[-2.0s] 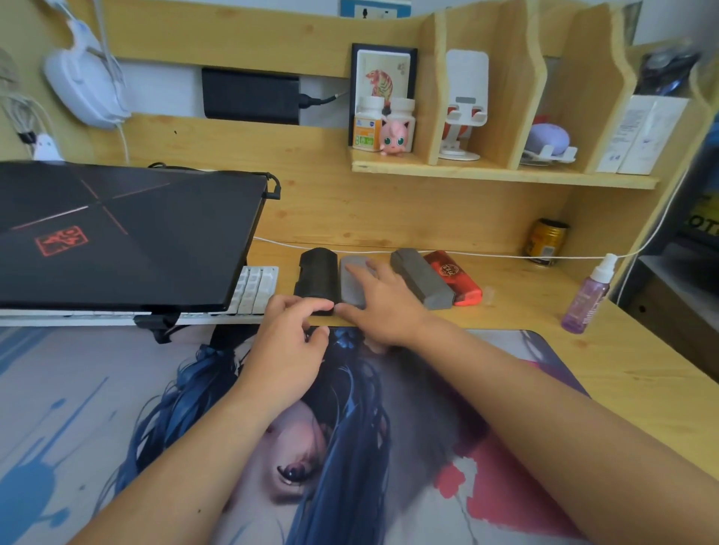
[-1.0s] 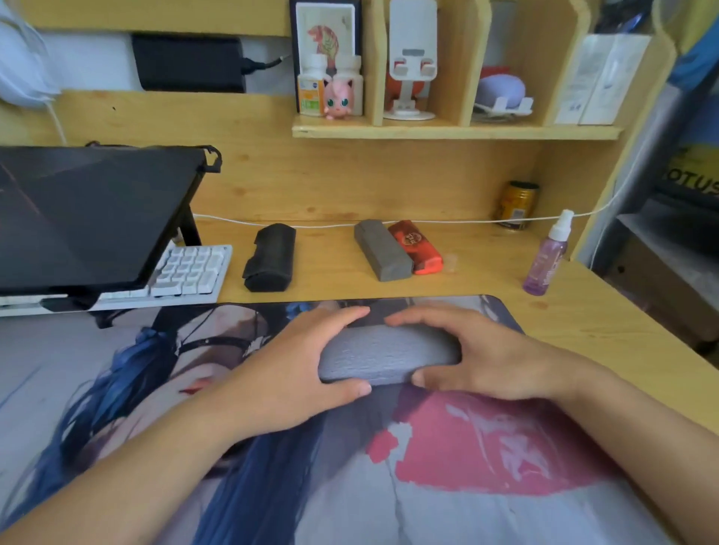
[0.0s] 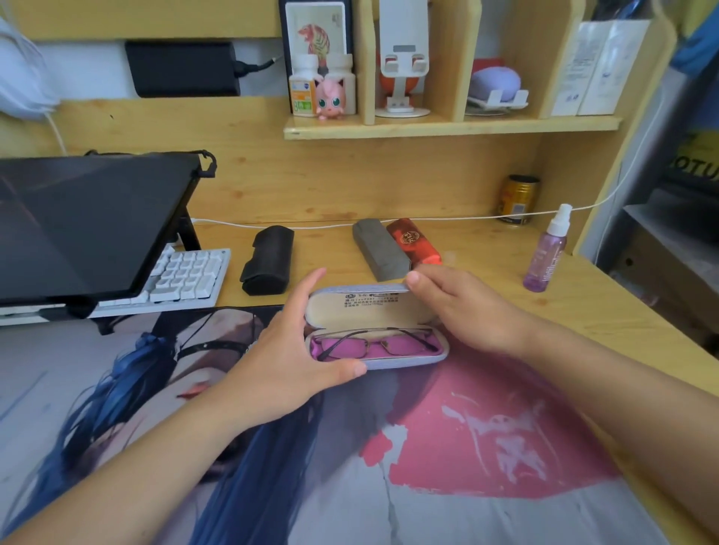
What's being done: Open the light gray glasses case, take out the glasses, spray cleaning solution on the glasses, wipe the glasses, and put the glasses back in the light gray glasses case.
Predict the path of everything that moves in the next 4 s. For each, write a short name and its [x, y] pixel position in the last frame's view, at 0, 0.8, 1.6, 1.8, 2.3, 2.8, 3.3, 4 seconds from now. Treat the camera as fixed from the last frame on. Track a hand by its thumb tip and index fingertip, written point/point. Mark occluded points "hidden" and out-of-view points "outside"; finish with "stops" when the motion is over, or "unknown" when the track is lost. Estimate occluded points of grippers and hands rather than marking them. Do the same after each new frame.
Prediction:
light gray glasses case: [375, 329] [337, 300] [337, 289] [338, 287] [378, 270] [392, 276] stops
thin metal-framed glasses: [375, 344] [353, 311] [362, 315] [365, 312] [399, 255] [386, 316] [366, 308] [355, 342]
pink cleaning cloth: [375, 348] [375, 348] [375, 348] [375, 348] [375, 348] [375, 348] [375, 348] [374, 289]
left hand: [368, 368]/[328, 262] [337, 335]/[298, 248] [285, 284]/[289, 250] [298, 293]/[312, 287] [336, 296]/[344, 281] [302, 288]/[324, 281] [312, 316]/[325, 316] [302, 291]/[333, 293]
right hand: [406, 271]/[423, 299] [384, 299]/[382, 304] [396, 296]/[388, 299] [399, 293]/[392, 296] [433, 251]/[428, 251] [410, 300]/[408, 307] [418, 297]/[414, 298] [423, 279]/[418, 284]

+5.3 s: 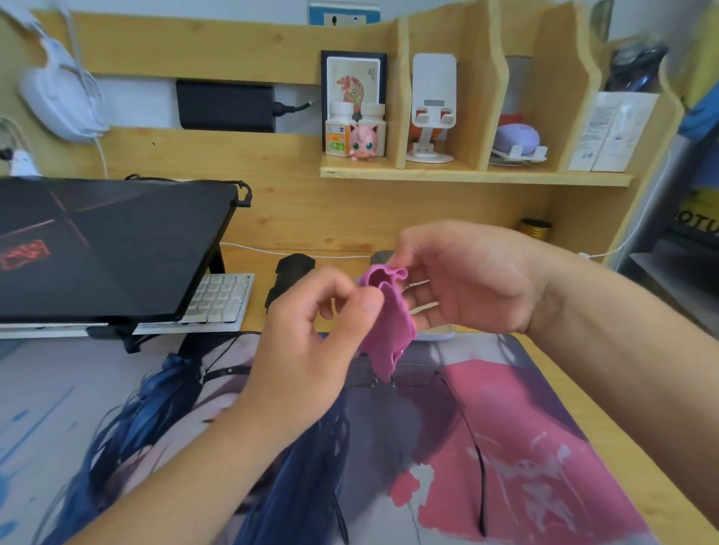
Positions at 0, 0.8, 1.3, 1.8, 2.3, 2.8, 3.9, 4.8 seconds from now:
thin metal-framed glasses: [383, 381] [383, 381] [383, 381] [383, 381] [402, 338] [432, 341] [376, 337] [380, 334]
pink cleaning cloth: [385, 320] [468, 296] [587, 302] [559, 396] stops
purple spray bottle: [565, 293] [565, 293] [565, 293] [565, 293] [565, 293] [568, 283] [466, 374] [460, 347]
left hand: [375, 286]/[364, 314] [511, 206]/[505, 206] [521, 318]/[533, 316] [297, 347]/[336, 349] [334, 325]/[340, 323] [372, 310]/[384, 307] [319, 292]/[327, 289] [327, 299]/[337, 292]
right hand: [388, 272]/[375, 277] [500, 287]/[482, 278] [621, 324]/[599, 321] [517, 400]/[468, 386] [466, 319]/[467, 322] [554, 290]/[601, 239] [442, 355]/[429, 282] [440, 350]/[439, 281]

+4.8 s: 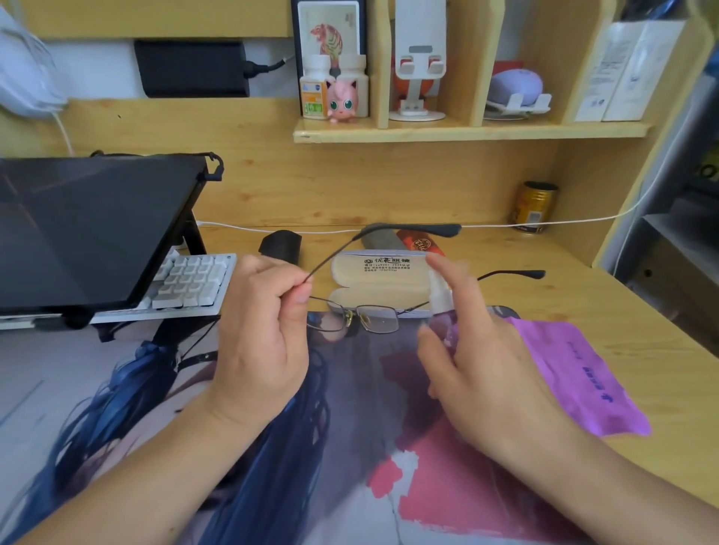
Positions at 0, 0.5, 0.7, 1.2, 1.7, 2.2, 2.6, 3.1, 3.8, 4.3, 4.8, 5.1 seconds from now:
thin metal-framed glasses: [353, 316] [365, 320] [365, 316] [359, 295] [334, 287] [365, 340] [364, 341] [353, 327] [351, 314] [365, 359] [408, 419] [414, 412]
pink cleaning cloth: [567, 375] [567, 375] [567, 375] [567, 375] [567, 375] [567, 375] [567, 375] [567, 375] [538, 395] [550, 358] [377, 392] [376, 408]
purple spray bottle: [446, 326] [410, 336] [430, 324] [333, 333] [424, 326] [595, 244] [581, 264] stops
left hand: [292, 278]/[301, 270] [315, 275]/[322, 270] [297, 263]/[307, 262] [292, 295]/[303, 300] [268, 292]/[275, 290] [303, 276]/[315, 283] [304, 279]/[314, 279] [286, 273]/[295, 276] [292, 278]/[304, 268] [321, 298]/[326, 284] [366, 333]/[377, 319] [366, 327]/[378, 309]
right hand: [422, 330]/[419, 253] [384, 346]/[376, 281] [399, 337]/[406, 241] [368, 382]/[328, 308] [416, 347]/[400, 280] [574, 243]/[604, 210] [556, 263]/[583, 238] [420, 321]/[420, 316] [483, 404]/[496, 376] [484, 322]/[493, 331] [406, 350]/[396, 347] [402, 334]/[382, 341]

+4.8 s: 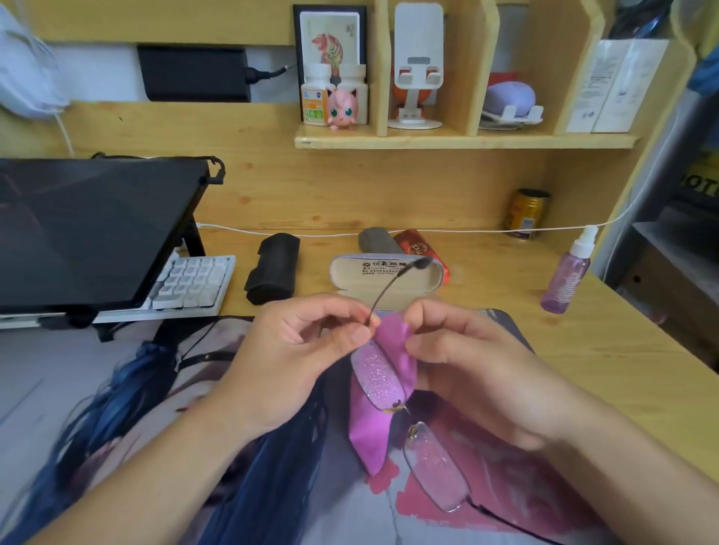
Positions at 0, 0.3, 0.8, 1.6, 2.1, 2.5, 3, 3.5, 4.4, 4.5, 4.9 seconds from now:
thin metal-framed glasses: [407, 417] [410, 410] [412, 428] [431, 423] [432, 420] [424, 426] [425, 441] [406, 427] [404, 451] [404, 442] [430, 391]
pink cleaning cloth: [380, 388] [379, 403] [371, 438] [382, 440] [374, 437] [367, 436] [361, 444] [352, 434] [336, 475] [338, 466] [381, 379]
left hand: [367, 333]/[378, 320] [367, 328]/[379, 310] [388, 339]/[401, 327] [392, 339]/[406, 331] [391, 336]/[403, 325] [393, 339]/[405, 331] [394, 351]/[404, 343] [387, 332]/[392, 327] [394, 343]/[404, 339] [393, 337]/[403, 335] [375, 319]/[389, 311]
right hand: [404, 350]/[395, 347] [401, 335]/[382, 341] [376, 415]/[364, 394] [370, 369]/[364, 372] [371, 361]/[363, 373] [367, 388]/[358, 375] [363, 400]/[348, 394] [382, 399]/[367, 392] [380, 431]/[373, 415] [375, 424]/[370, 399] [394, 328]/[383, 329]

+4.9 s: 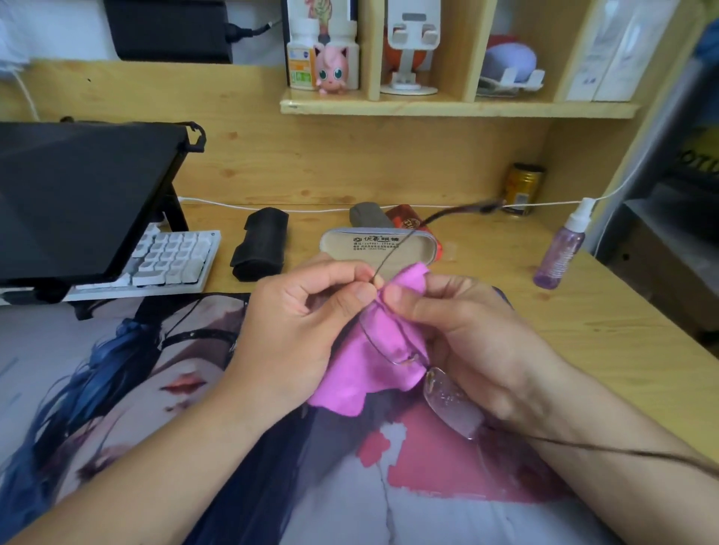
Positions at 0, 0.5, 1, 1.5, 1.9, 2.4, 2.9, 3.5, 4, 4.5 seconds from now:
thin metal-framed glasses: [424, 364] [372, 320] [370, 323] [359, 306] [358, 314] [366, 333] [364, 329] [344, 313] [359, 331] [360, 365]
pink cleaning cloth: [373, 351] [450, 287] [385, 351] [457, 226] [398, 360] [399, 417] [382, 409] [385, 398] [380, 419] [393, 371]
left hand: [367, 291]/[381, 282] [316, 252]/[327, 243] [308, 250]/[319, 244] [295, 243]/[305, 231] [297, 247]/[310, 236] [314, 259]/[324, 247] [318, 259]/[328, 251] [291, 239]/[298, 227] [322, 260]/[331, 250] [329, 271]/[335, 269]
right hand: [386, 300]/[375, 302] [456, 307]/[418, 258] [401, 343]/[382, 333] [459, 211]/[466, 217] [389, 359]/[381, 326] [420, 421]/[383, 405] [366, 378]/[354, 371] [369, 348]/[354, 351] [368, 382]/[358, 386] [395, 329]/[375, 338]

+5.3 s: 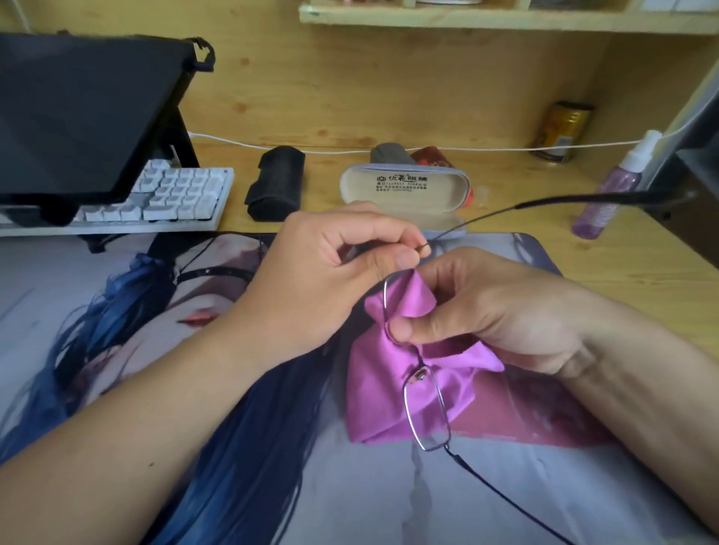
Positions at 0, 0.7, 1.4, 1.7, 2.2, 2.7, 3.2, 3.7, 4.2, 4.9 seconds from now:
thin metal-framed glasses: [417, 360] [413, 284] [429, 318] [435, 308] [434, 310] [437, 305] [427, 339] [443, 339] [453, 324] [403, 342]
pink cleaning cloth: [404, 365] [502, 225] [488, 265] [430, 244] [464, 230] [406, 274] [400, 325] [410, 342] [411, 317] [394, 316]
left hand: [415, 253]/[424, 247] [358, 201]/[371, 196] [387, 214]/[400, 210] [390, 219]/[407, 203] [392, 217]/[407, 202] [385, 212]/[408, 197] [406, 232]/[421, 230] [415, 246]/[432, 236] [417, 245]/[424, 226] [390, 228]/[396, 224]
right hand: [393, 342]/[397, 333] [493, 192]/[509, 161] [502, 153]/[533, 214] [468, 179]/[414, 190] [538, 151]/[472, 166] [429, 244]/[400, 241] [413, 314]/[390, 315] [392, 303]/[366, 285] [406, 264]/[383, 260] [409, 311]/[380, 309]

